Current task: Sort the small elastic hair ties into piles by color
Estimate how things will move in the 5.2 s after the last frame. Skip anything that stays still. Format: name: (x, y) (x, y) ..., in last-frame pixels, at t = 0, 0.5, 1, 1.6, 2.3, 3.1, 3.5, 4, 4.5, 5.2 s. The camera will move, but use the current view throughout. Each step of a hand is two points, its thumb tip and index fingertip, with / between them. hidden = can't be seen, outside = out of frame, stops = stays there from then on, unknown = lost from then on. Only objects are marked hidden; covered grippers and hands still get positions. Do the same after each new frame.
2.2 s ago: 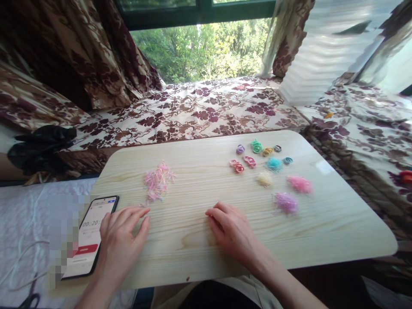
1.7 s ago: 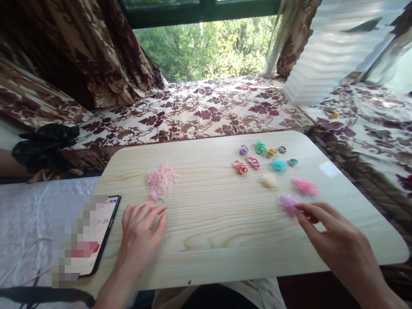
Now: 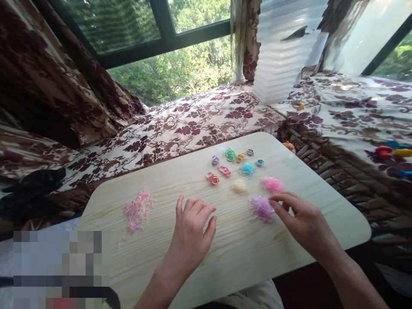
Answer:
small pink hair tie: hidden hidden (258, 211) (233, 229) (236, 231) (282, 186) hidden hidden hidden hidden
left hand: (211, 214)/(218, 213) (214, 215)/(220, 214) (217, 216)/(223, 215) (229, 229)/(232, 231) (219, 234)/(224, 242) (216, 227)/(222, 225) (194, 224)/(198, 222) (141, 235)/(147, 231) (110, 251)/(115, 250) (119, 237)/(129, 225)
right hand: (272, 200)/(268, 201) (271, 201)/(266, 200) (262, 210)/(256, 210) (235, 228)/(233, 234) (240, 236)/(233, 226) (282, 189)/(280, 188) (292, 184)/(287, 180) (191, 233)/(187, 238) (182, 235)/(183, 230) (184, 235)/(184, 230)

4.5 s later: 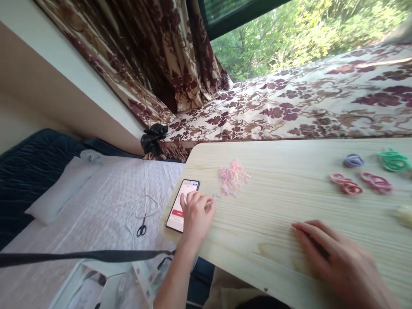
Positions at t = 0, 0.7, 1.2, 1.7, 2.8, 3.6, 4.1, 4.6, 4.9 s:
small purple hair tie: hidden hidden hidden (218, 203) (298, 245) outside hidden hidden hidden
left hand: (211, 202)/(214, 203) (220, 196)/(227, 189) (212, 202)/(218, 202) (215, 207)/(217, 209) (289, 241)/(297, 252) (291, 242)/(300, 245) (302, 247)/(310, 250) (300, 242)/(306, 243) (297, 240)/(304, 243)
right hand: (299, 235)/(293, 227) (302, 236)/(296, 228) (301, 235)/(293, 227) (301, 235)/(294, 227) (331, 257)/(318, 264) outside outside outside outside

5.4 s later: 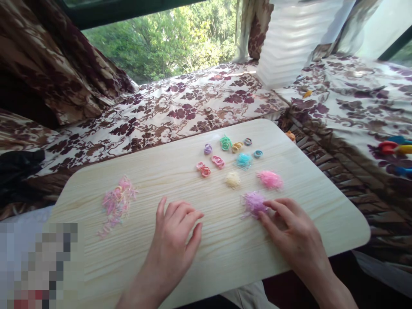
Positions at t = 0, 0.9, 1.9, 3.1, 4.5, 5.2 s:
pile of small purple hair ties: (254, 203) (258, 204) (257, 204) (260, 207) (260, 207) (263, 213)
left hand: (196, 221)/(204, 219) (247, 198)/(254, 196) (253, 208)/(256, 213) (247, 210)/(257, 205) (241, 200)/(251, 191) (246, 212)/(265, 202)
right hand: (262, 210)/(262, 203) (280, 213)/(271, 207) (276, 214)/(268, 211) (285, 174)/(278, 175) (295, 179)/(290, 183) (280, 215)/(266, 205)

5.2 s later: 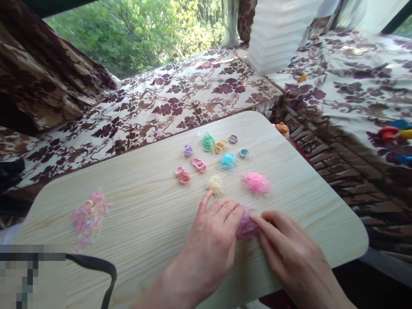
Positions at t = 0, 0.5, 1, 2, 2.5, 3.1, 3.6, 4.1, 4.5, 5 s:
pile of small purple hair ties: (246, 223) (246, 228) (237, 217) stops
left hand: (226, 224)/(248, 210) (219, 231)/(241, 214) (203, 244)/(224, 225) (97, 273)/(113, 257) (42, 281)/(57, 274) (61, 252)/(71, 247) (58, 257)/(66, 259) (88, 238)/(91, 245) (90, 232)/(97, 236) (112, 246)/(117, 250)
right hand: (264, 228)/(250, 214) (266, 228)/(254, 217) (256, 238)/(256, 234) (238, 227)/(219, 215) (142, 250)/(149, 241) (155, 241)/(159, 232) (153, 243)/(157, 233) (147, 244)/(155, 235) (143, 243)/(151, 237) (136, 247)/(139, 242)

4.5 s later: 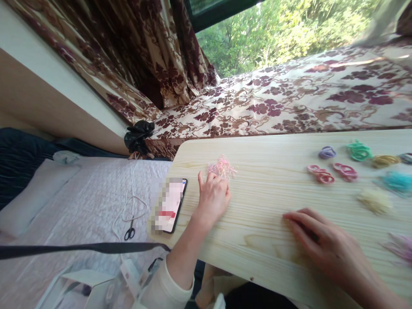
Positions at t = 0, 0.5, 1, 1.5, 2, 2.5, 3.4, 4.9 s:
small pale yellow hair tie: hidden (268, 210) (294, 223) (403, 209) hidden hidden hidden hidden
left hand: (225, 188)/(229, 193) (261, 207)/(269, 213) (284, 223)/(300, 219) (260, 211)/(271, 205) (229, 198)/(235, 198) (217, 195)/(224, 191) (227, 201)/(228, 205) (294, 214)/(298, 210)
right hand: (291, 220)/(283, 219) (297, 220)/(283, 218) (303, 227)/(291, 226) outside/(396, 212) (411, 220)/(397, 209) (284, 228)/(277, 217) (288, 225)/(280, 221) (352, 222)/(334, 223)

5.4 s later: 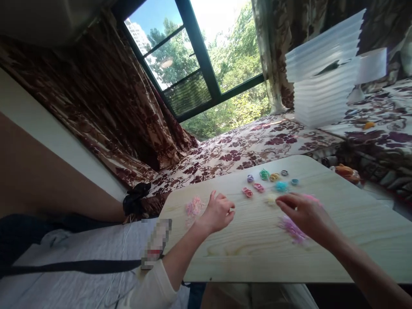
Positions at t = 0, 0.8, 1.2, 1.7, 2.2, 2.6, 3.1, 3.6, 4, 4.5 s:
small blue hair tie: (234, 209) (285, 183) hidden hidden hidden hidden hidden hidden hidden hidden
small pink hair tie: hidden hidden hidden (197, 227) (197, 227) (205, 228) (221, 232) (228, 233) (241, 234) (312, 203)
left hand: (232, 210)/(235, 210) (208, 212)/(212, 211) (195, 215)/(198, 216) (188, 228)/(191, 228) (192, 223)/(194, 226) (201, 225)/(202, 229) (216, 231)/(219, 234) (220, 231)/(224, 233) (217, 228)/(222, 227) (218, 228)/(223, 227)
right hand: (278, 199)/(277, 204) (283, 181)/(289, 182) (238, 208)/(242, 211) (221, 225)/(220, 225) (221, 226)/(219, 226) (221, 225)/(219, 226) (225, 228)/(221, 224) (231, 230)/(228, 236) (236, 227)/(238, 240) (306, 200)/(312, 205)

